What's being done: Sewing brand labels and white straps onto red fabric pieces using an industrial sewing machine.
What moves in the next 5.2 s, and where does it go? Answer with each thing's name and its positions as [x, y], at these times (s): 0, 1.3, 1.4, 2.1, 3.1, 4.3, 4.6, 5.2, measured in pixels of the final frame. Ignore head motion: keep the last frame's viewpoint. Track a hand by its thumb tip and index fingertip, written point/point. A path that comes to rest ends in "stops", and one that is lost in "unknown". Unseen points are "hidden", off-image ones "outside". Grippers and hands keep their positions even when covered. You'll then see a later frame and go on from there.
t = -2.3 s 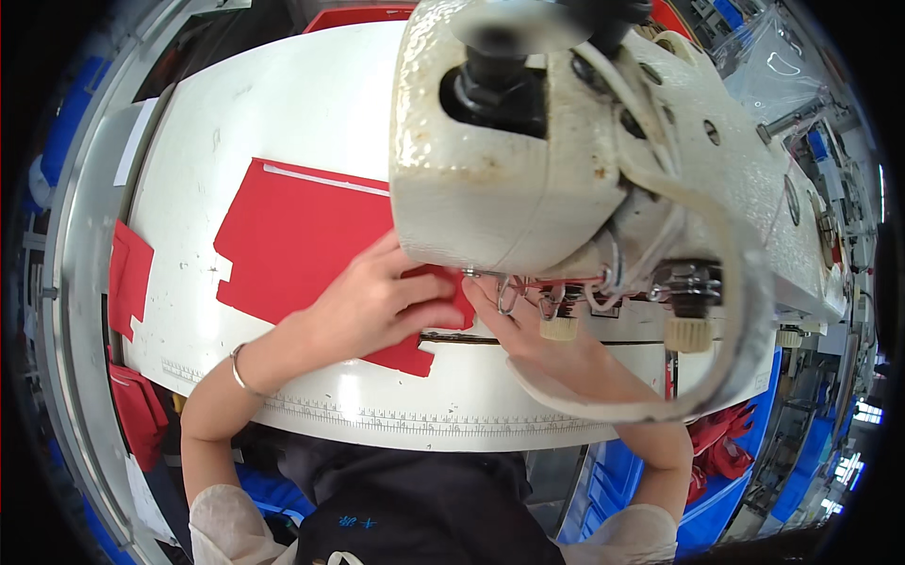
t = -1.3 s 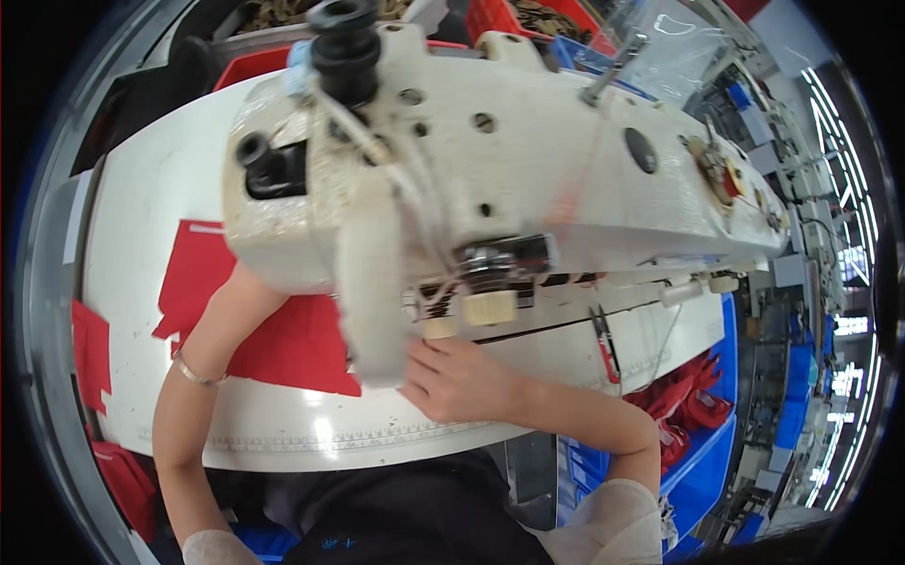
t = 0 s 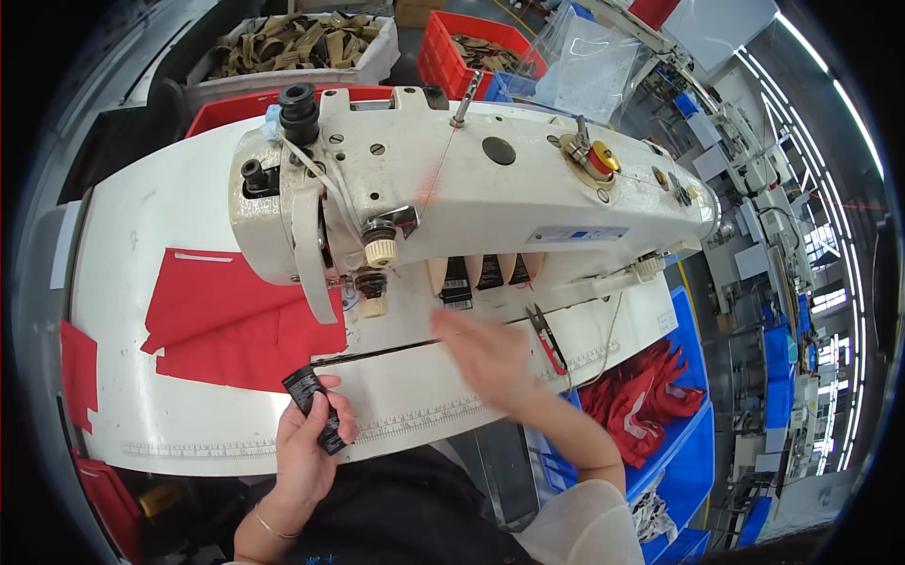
red fabric piece with white strip: [240, 322] [240, 322] [240, 322] [240, 322] [232, 303] [222, 315] [223, 316] [230, 312]
black brand label: [314, 405] [333, 433] [325, 423] [325, 431] hidden hidden hidden hidden
left hand: [309, 395]/[334, 390] [323, 433]/[339, 443] [320, 430]/[332, 440] [325, 431]/[335, 447] [308, 310]/[311, 286] [300, 324]/[310, 309] [309, 335]/[316, 323] [314, 329]/[319, 314]
right hand: [446, 349]/[436, 325] [351, 457]/[304, 401] [346, 461]/[325, 387] [368, 435]/[348, 402] [370, 332]/[349, 313] [367, 354]/[352, 330] [368, 355]/[352, 333] [371, 360]/[353, 340]

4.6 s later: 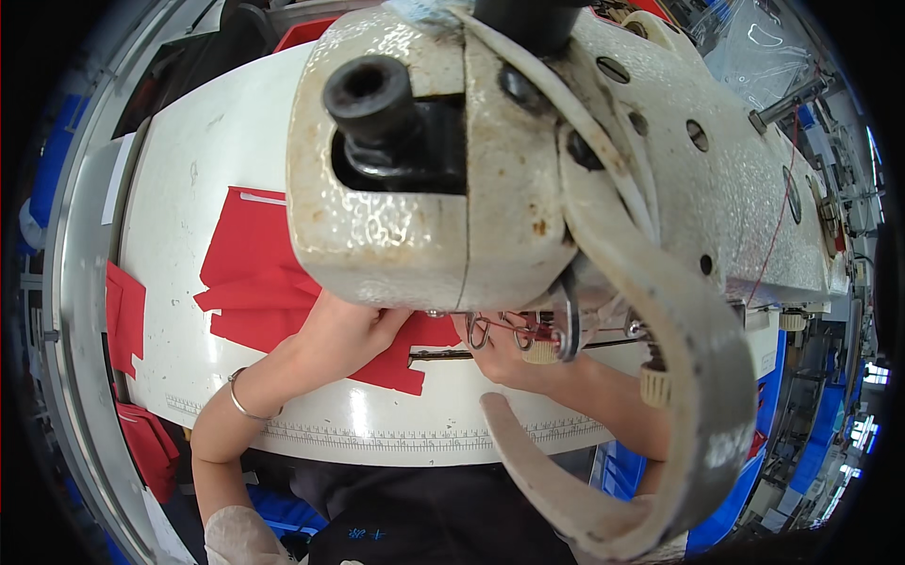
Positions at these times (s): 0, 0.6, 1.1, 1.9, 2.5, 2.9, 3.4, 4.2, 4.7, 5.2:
red fabric piece with white strip: [294, 282] [305, 281] [289, 301] [299, 276] [302, 271] [296, 257] [300, 238] [358, 406] [372, 394] [366, 389]
left hand: [406, 314]/[418, 301] [414, 306]/[424, 290] [413, 332]/[429, 316] [410, 333]/[427, 308] [405, 347]/[436, 322] [389, 321]/[424, 296] [402, 287]/[426, 271] [390, 355]/[360, 344] [437, 322]/[430, 294] [434, 309]/[440, 263]
right hand: [473, 343]/[459, 313] [478, 352]/[461, 324] [470, 354]/[462, 328] [478, 349]/[468, 329] [495, 353]/[466, 325] [472, 342]/[455, 310] [493, 333]/[482, 314] [428, 472]/[404, 404] [470, 367]/[437, 343] [476, 359]/[452, 342]

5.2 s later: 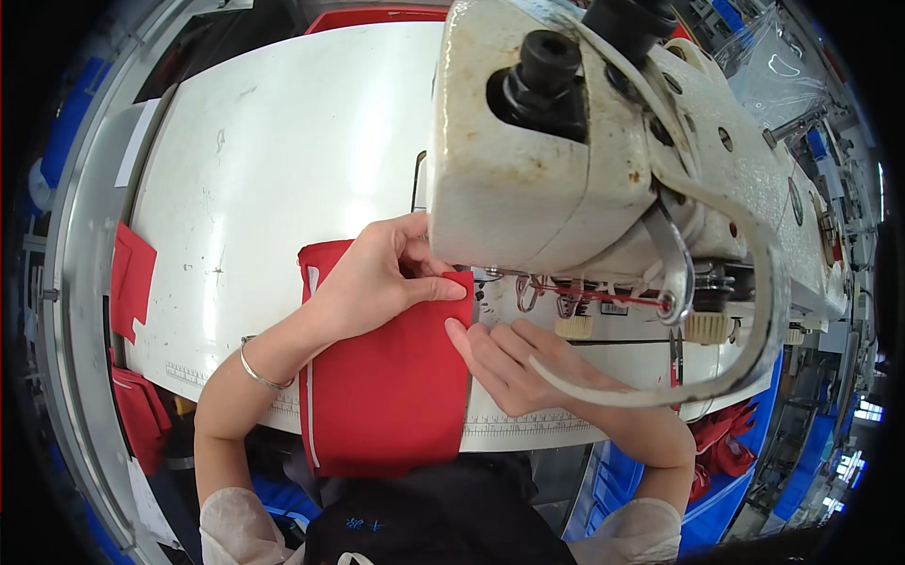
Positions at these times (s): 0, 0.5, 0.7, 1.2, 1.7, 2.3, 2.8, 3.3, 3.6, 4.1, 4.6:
red fabric piece with white strip: [387, 364] [390, 368] [391, 374] [393, 357] [394, 353] [391, 372] [388, 376] [393, 353] [398, 344] [392, 288] [394, 234]
left hand: [460, 292]/[469, 249] [461, 301]/[453, 276] [444, 313]/[452, 286] [442, 292]/[454, 275] [435, 291]/[441, 280] [400, 492]/[415, 488] [376, 491]/[390, 488] [411, 483]/[410, 478] [462, 386]/[474, 331] [467, 346]/[466, 294] [457, 342]/[464, 301]
right hand: [493, 347]/[472, 327] [492, 352]/[467, 327] [492, 353]/[466, 325] [477, 340]/[462, 304] [491, 353]/[468, 320] [461, 468]/[438, 457] [458, 477]/[424, 472] [466, 495]/[450, 479] [480, 487]/[469, 466] [497, 435]/[485, 414] [511, 363]/[492, 348]

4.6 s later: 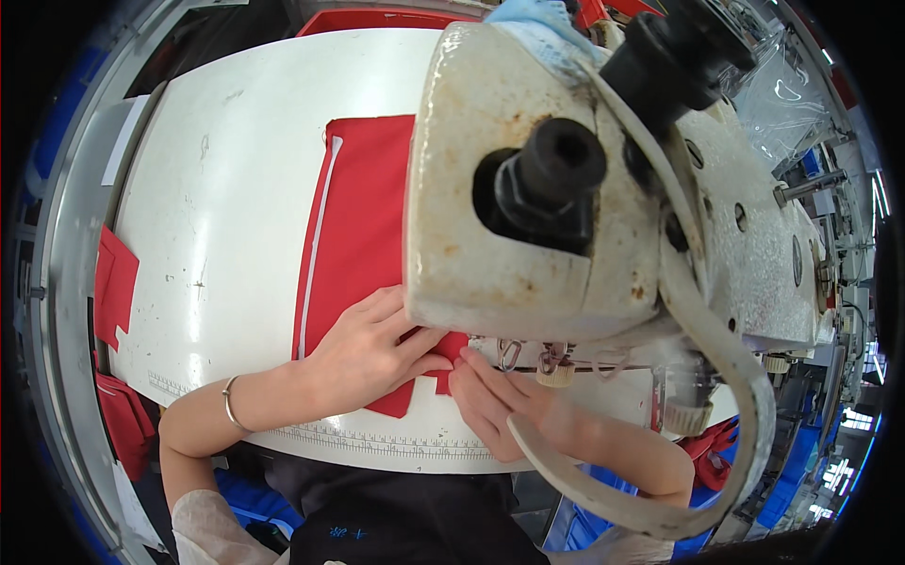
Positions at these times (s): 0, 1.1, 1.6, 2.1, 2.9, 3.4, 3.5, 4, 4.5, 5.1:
red fabric piece with white strip: [375, 254] [366, 173] [362, 191] [301, 317] [299, 315] [302, 316] [303, 316] [307, 294] [308, 292] [324, 291]
left hand: [437, 366]/[445, 326] [398, 290]/[417, 282] [363, 189]/[371, 141] [431, 316]/[418, 297] [436, 314]/[432, 292] [438, 322]/[433, 296] [434, 326]/[431, 301] [415, 327]/[436, 304] [418, 318]/[447, 294] [423, 392]/[418, 373]
right hand: [491, 387]/[472, 372] [507, 345]/[496, 333] [486, 357]/[475, 332] [447, 416]/[428, 374] [463, 386]/[450, 358] [469, 380]/[450, 356] [469, 375]/[448, 353] [488, 345]/[467, 323] [472, 370]/[466, 349] [446, 374]/[450, 363]

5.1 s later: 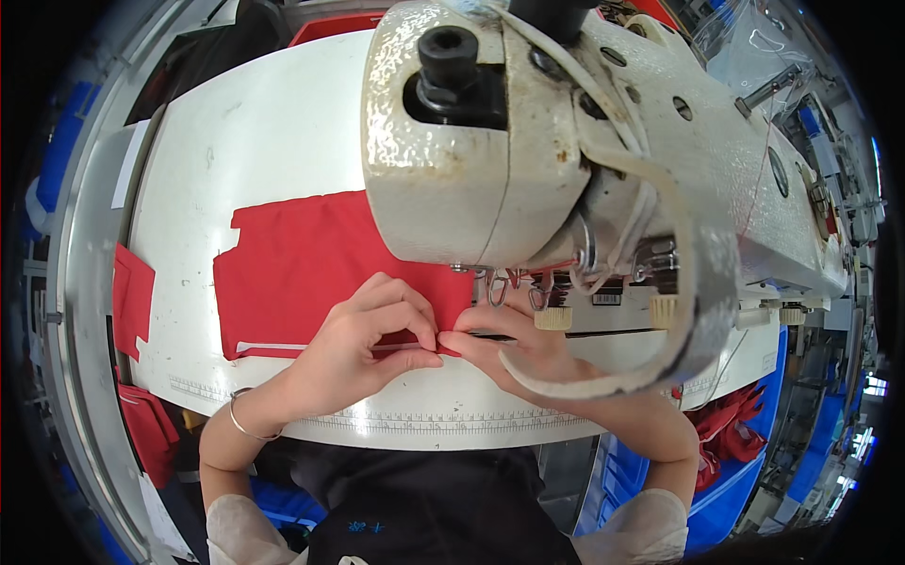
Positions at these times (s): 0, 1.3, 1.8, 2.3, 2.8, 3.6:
red fabric piece with white strip: [332, 274] [340, 288] [320, 278] [333, 226] [305, 234] [305, 219]
left hand: [434, 365]/[427, 346] [426, 377]/[430, 366] [419, 340]/[443, 307] [420, 282]/[433, 270] [398, 317]/[438, 297] [402, 281]/[412, 273]
right hand: [456, 347]/[458, 335] [501, 379]/[475, 360] [489, 365]/[472, 345] [497, 308]/[481, 288] [489, 331]/[469, 306] [521, 303]/[515, 289]

